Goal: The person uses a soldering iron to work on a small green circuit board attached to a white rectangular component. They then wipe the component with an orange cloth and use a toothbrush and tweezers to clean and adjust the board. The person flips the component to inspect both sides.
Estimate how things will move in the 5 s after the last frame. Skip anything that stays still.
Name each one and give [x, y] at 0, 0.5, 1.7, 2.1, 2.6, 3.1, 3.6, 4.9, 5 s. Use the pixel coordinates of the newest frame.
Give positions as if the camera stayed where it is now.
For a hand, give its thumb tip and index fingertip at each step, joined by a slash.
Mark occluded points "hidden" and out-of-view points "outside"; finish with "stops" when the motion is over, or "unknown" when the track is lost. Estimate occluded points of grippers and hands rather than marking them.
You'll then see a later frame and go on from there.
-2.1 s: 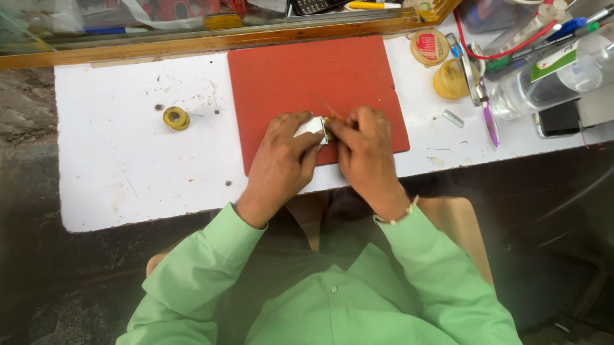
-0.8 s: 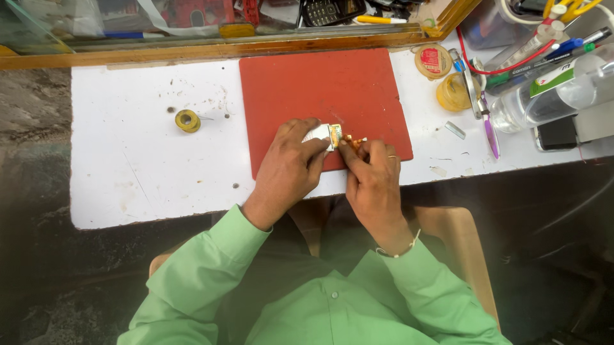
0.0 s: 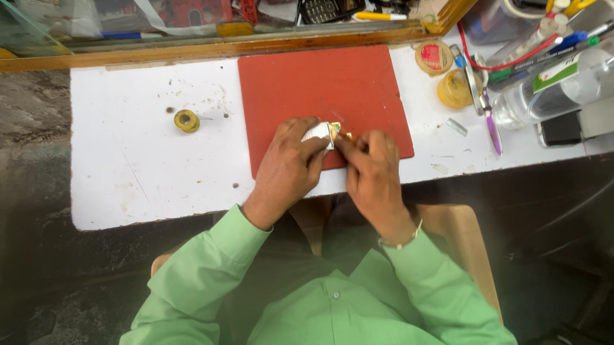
orange cloth: [353, 142] [358, 146] [344, 121] [341, 121] [345, 131] [352, 143] [347, 127] [347, 127] [348, 140]
right hand: [351, 153]/[335, 132] [358, 167]/[348, 146] [347, 145]/[336, 124] [346, 148]/[335, 128] [347, 147]/[337, 131] [348, 151]/[340, 134] [344, 144]/[339, 130] [346, 144]/[339, 128] [350, 153]/[340, 134]

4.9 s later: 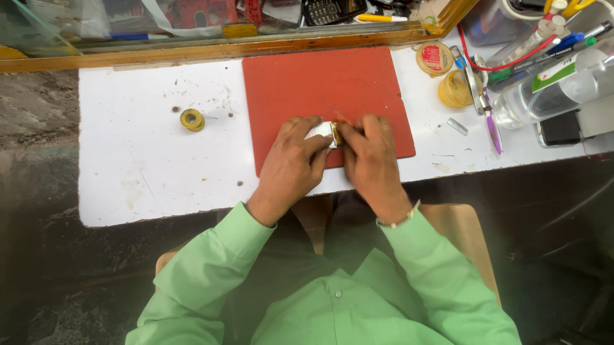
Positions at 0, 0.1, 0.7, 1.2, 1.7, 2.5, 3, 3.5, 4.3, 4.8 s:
white-backed display with green circuit board: [323, 134] [325, 134] [323, 134] [324, 134] [324, 136] [326, 135] [327, 132] [330, 155] [317, 138] [319, 138]
orange cloth: [347, 127] [348, 140] [342, 124] [348, 133] [398, 149] [386, 136] [356, 146] [358, 144] [337, 134] [340, 132]
left hand: [326, 148]/[330, 139] [326, 149]/[330, 139] [326, 148]/[330, 139] [325, 149]/[329, 138] [326, 150]/[317, 116] [330, 150]/[320, 118] [329, 148]/[319, 113] [328, 144]/[318, 119] [315, 132]/[310, 110] [313, 131]/[309, 108]
right hand: [346, 143]/[340, 127] [350, 152]/[341, 133] [346, 148]/[338, 132] [348, 148]/[339, 131] [418, 152]/[408, 134] [402, 137]/[395, 123] [355, 131]/[351, 122] [348, 123]/[337, 121] [331, 129]/[326, 116] [333, 132]/[330, 114]

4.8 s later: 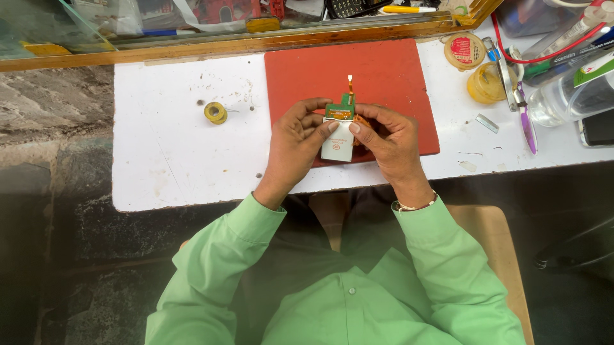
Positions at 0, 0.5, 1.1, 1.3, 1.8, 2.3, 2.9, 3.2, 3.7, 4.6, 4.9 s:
white-backed display with green circuit board: [339, 132] [339, 133] [337, 137] [337, 139] [339, 143] [335, 149] [339, 142] [339, 131] [327, 113] [353, 68] [338, 70]
orange cloth: [361, 127] [362, 128] [360, 131] [360, 130] [361, 132] [355, 137] [360, 131] [358, 139] [361, 134] [351, 128] [346, 143]
left hand: [334, 125]/[330, 102] [334, 126]/[334, 112] [322, 118]/[332, 115] [321, 119]/[330, 115] [326, 123]/[332, 121] [334, 129]/[331, 128] [321, 125]/[333, 111] [328, 124]/[333, 105] [319, 116]/[316, 96] [338, 35]/[376, 39] [307, 29]/[360, 47]
right hand: [353, 127]/[351, 108] [354, 129]/[352, 113] [351, 130]/[350, 113] [352, 130]/[349, 113] [352, 130]/[349, 115] [344, 138]/[343, 124] [352, 127]/[348, 114] [357, 122]/[356, 115] [362, 118]/[357, 109] [361, 107]/[356, 100] [344, 123]/[341, 118]

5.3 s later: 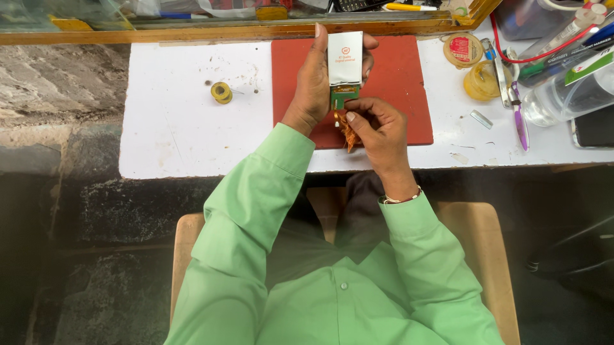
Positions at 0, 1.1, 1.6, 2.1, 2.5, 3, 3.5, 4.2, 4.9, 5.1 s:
white-backed display with green circuit board: [344, 68] [345, 70] [354, 71] [356, 58] [356, 57] [358, 58] [371, 65] [364, 75] stops
orange cloth: [348, 132] [347, 129] [359, 124] [364, 119] [365, 120] [365, 121] [376, 116] [370, 124] [370, 130] [371, 131]
left hand: [316, 25]/[371, 47] [319, 32]/[374, 50] [338, 41]/[370, 47] [360, 56]/[362, 44] [359, 57]/[361, 45] [363, 58]/[363, 42] [368, 60]/[374, 60] [355, 56]/[371, 33] [355, 51]/[371, 26] [352, 52]/[361, 19]
right hand: [350, 114]/[347, 107] [350, 108]/[345, 98] [364, 101]/[358, 100] [377, 101]/[380, 81] [358, 116]/[348, 86] [379, 101]/[376, 85] [385, 89]/[376, 88] [373, 99]/[369, 105] [367, 109]/[369, 120] [367, 109]/[367, 119]

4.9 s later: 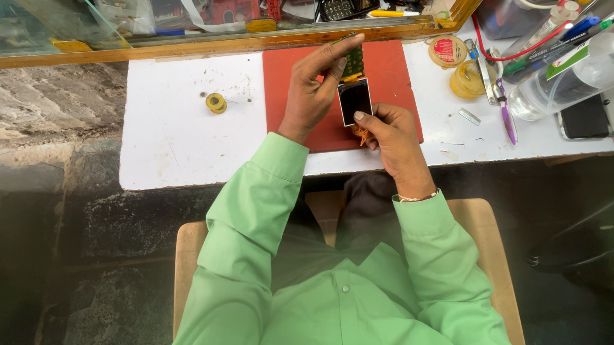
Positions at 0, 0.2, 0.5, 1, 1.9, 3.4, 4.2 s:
orange cloth: [363, 135] [364, 136] [364, 136] [413, 89] [366, 89] hidden [400, 96]
left hand: [344, 60]/[358, 36] [342, 61]/[348, 29] [342, 60]/[342, 23] [352, 68]/[355, 45] [352, 65]/[355, 54] [353, 68]/[359, 59] [358, 68]/[365, 55]
right hand: [359, 115]/[361, 125] [359, 115]/[360, 124] [360, 116]/[360, 125] [408, 91]/[416, 77] [373, 93]/[367, 87] [370, 100]/[360, 89] [408, 82]/[409, 75]

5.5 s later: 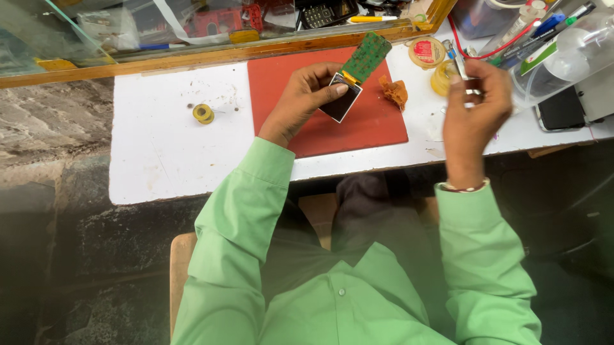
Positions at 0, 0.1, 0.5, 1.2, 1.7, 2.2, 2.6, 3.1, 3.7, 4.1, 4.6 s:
purple and white toothbrush: [477, 81] [479, 83] [484, 97] [502, 145] [382, 97] [383, 93] [393, 92] [474, 89] [485, 105] stops
left hand: [344, 88]/[350, 73] [343, 86]/[349, 73] [342, 83]/[347, 72] [341, 80]/[348, 72] [341, 81]/[348, 72] [343, 85]/[351, 77] [342, 83]/[350, 75] [340, 79]/[344, 67] [340, 79]/[337, 73] [323, 57]/[340, 77] [338, 79]/[337, 87]
right hand: [454, 79]/[464, 67] [474, 89]/[482, 77] [486, 109]/[496, 101] [500, 156]/[499, 134] [416, 134]/[404, 107] [422, 123]/[405, 97] [437, 115]/[425, 93] [480, 110]/[483, 93] [356, 115]/[345, 97] [361, 87]/[362, 74] [370, 50]/[373, 38]

